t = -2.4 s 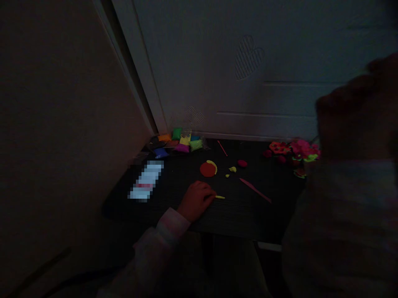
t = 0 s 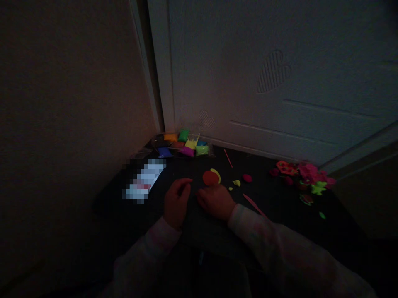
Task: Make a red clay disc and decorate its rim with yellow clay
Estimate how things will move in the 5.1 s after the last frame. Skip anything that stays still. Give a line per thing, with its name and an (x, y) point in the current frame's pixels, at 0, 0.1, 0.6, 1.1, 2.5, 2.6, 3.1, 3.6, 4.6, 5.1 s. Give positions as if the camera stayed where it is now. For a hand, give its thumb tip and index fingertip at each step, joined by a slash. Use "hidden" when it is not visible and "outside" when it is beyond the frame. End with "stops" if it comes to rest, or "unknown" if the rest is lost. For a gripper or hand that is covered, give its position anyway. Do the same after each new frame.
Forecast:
thin yellow clay strip: hidden hidden (210, 207) hidden hidden hidden hidden hidden (207, 215) (207, 215)
right hand: (198, 200)/(202, 201) (200, 198)/(203, 200) (198, 198)/(202, 200) (196, 204)/(199, 205) (193, 206)/(197, 206) (194, 200)/(199, 201) (192, 205)/(196, 205) (193, 198)/(197, 199) (208, 173)/(213, 185) (191, 203)/(196, 203)

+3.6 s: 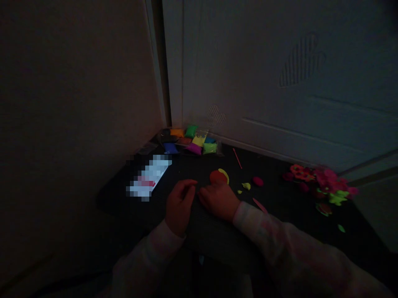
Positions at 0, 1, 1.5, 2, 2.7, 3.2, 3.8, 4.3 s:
left hand: (194, 188)/(196, 183) (194, 187)/(196, 182) (193, 188)/(196, 182) (192, 187)/(194, 182) (193, 188)/(195, 182) (212, 212)/(213, 200) (232, 218)/(233, 218) (228, 218)/(230, 215)
right hand: (198, 198)/(202, 199) (218, 174)/(222, 187) (197, 203)/(202, 204) (198, 204)/(203, 205) (198, 206)/(202, 207) (242, 184)/(248, 200) (257, 195)/(255, 202) (232, 189)/(232, 193)

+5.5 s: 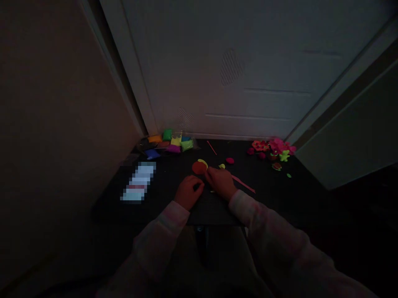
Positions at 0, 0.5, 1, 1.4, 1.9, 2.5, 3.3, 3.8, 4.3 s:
left hand: (203, 184)/(204, 186) (195, 178)/(196, 179) (195, 178)/(196, 179) (204, 183)/(204, 183) (210, 188)/(211, 188) (215, 170)/(221, 159) (215, 169)/(218, 161) (228, 170)/(235, 163) (229, 171)/(236, 164)
right hand: (206, 172)/(209, 175) (201, 171)/(204, 173) (210, 163)/(211, 169) (205, 168)/(208, 172) (216, 160)/(216, 169) (256, 151)/(253, 162) (265, 150)/(259, 159) (262, 150)/(258, 159) unknown

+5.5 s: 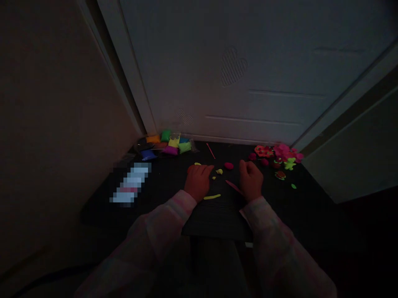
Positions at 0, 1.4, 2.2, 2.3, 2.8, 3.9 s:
left hand: (207, 176)/(214, 168) (186, 164)/(186, 155) (182, 164)/(181, 155) (182, 164)/(182, 154) (183, 164)/(183, 155) (187, 165)/(187, 156)
right hand: (241, 163)/(240, 174) (207, 168)/(210, 177) (205, 166)/(208, 175) (200, 171)/(204, 177) (190, 179)/(194, 182) (218, 159)/(215, 169)

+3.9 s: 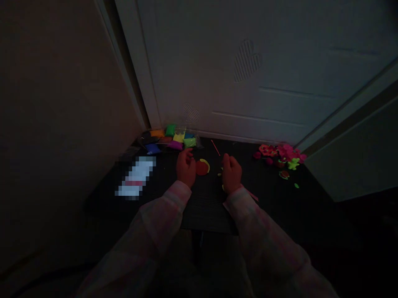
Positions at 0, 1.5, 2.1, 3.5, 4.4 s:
thin yellow clay strip: (223, 188) (211, 169) (212, 166) (208, 190) (207, 187)
left hand: (193, 160)/(194, 151) (206, 174)/(208, 169) (205, 170)/(206, 167) (204, 193)/(204, 192) (205, 207)/(206, 193)
right hand: (227, 155)/(223, 165) (210, 175)/(206, 171) (208, 171)/(208, 170) (210, 192)/(208, 192) (213, 210)/(207, 195)

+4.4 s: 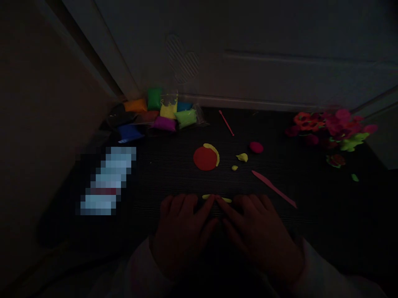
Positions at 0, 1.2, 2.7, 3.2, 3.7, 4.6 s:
left hand: (214, 221)/(215, 198) (215, 223)/(217, 197) (205, 220)/(205, 193) (205, 223)/(205, 193) (206, 220)/(210, 192) (211, 222)/(214, 197)
right hand: (225, 222)/(216, 199) (236, 224)/(228, 201) (222, 228)/(215, 198) (222, 227)/(215, 199) (223, 227)/(215, 198) (224, 224)/(218, 198)

